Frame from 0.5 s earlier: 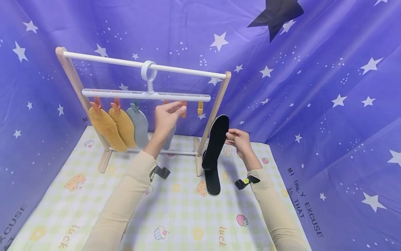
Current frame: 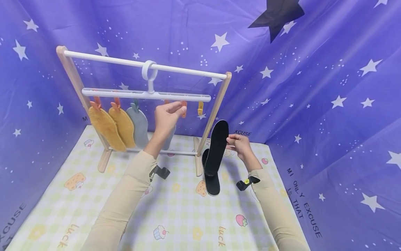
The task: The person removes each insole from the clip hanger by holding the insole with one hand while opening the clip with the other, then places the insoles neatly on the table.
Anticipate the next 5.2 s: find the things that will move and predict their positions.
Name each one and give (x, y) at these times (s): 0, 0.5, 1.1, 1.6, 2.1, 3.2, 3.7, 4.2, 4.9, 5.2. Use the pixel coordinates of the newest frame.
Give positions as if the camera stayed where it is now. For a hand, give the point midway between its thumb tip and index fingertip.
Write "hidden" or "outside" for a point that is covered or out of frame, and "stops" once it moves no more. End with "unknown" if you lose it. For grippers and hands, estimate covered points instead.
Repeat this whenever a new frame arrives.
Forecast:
black insole: (216, 148) (216, 155) (214, 163) (213, 166) (212, 168) (212, 169) (212, 170) stops
right hand: (232, 138) (230, 145) (226, 152) (225, 155) (224, 156) (222, 159) (223, 161) (223, 162) (223, 161) (223, 157)

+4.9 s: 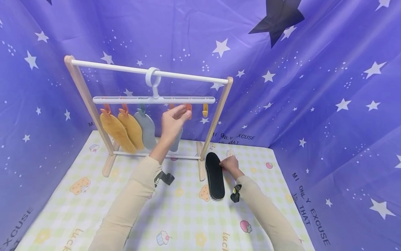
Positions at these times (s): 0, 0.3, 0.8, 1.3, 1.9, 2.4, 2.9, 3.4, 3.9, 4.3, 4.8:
left hand: (194, 109) (194, 109) (194, 108) (170, 107) (178, 109) (180, 109) (177, 110) stops
right hand: (226, 165) (227, 161) (224, 142) (216, 132) (196, 130) (191, 128) (188, 130) stops

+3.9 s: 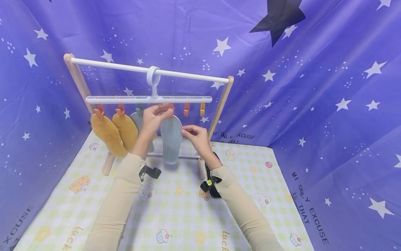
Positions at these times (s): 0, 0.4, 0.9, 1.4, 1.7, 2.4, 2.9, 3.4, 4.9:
light blue insole: (172, 139) (171, 140) (172, 141) (171, 141) (172, 142) (175, 141) (176, 141) (179, 141) (197, 142)
right hand: (186, 130) (186, 130) (186, 131) (186, 130) (186, 131) (188, 130) (189, 130) (192, 130) (212, 131)

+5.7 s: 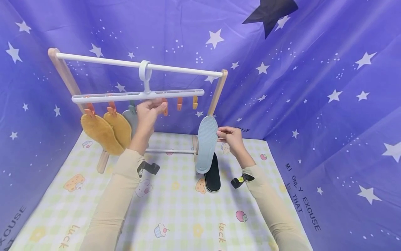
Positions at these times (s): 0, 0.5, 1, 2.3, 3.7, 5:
light blue insole: (206, 144) (218, 149) (220, 158) (213, 165) (212, 168) (211, 169)
right hand: (222, 132) (229, 136) (228, 145) (224, 151) (223, 158) (223, 159)

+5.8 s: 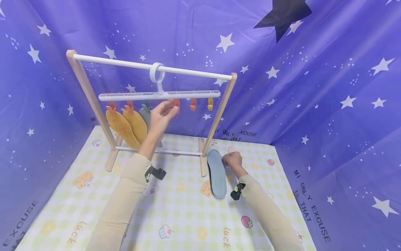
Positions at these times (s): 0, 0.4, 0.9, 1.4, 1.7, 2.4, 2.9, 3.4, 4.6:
light blue insole: (147, 121) (147, 121) (147, 121) (147, 121) (147, 121) (156, 131) (154, 132) stops
left hand: (181, 104) (174, 104) (148, 106) (152, 105) stops
right hand: (229, 159) (230, 144) (223, 128) (189, 127) (178, 125) (167, 123) stops

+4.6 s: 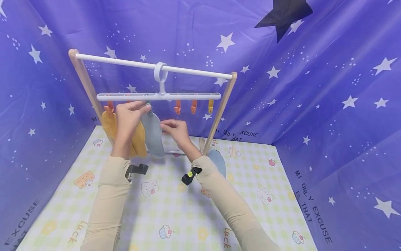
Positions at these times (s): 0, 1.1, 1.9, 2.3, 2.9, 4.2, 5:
light blue insole: (153, 134) (154, 136) (156, 137) (156, 139) (163, 139) (203, 143) (219, 153)
right hand: (165, 124) (166, 126) (168, 126) (169, 127) (178, 127) (220, 133) (235, 141)

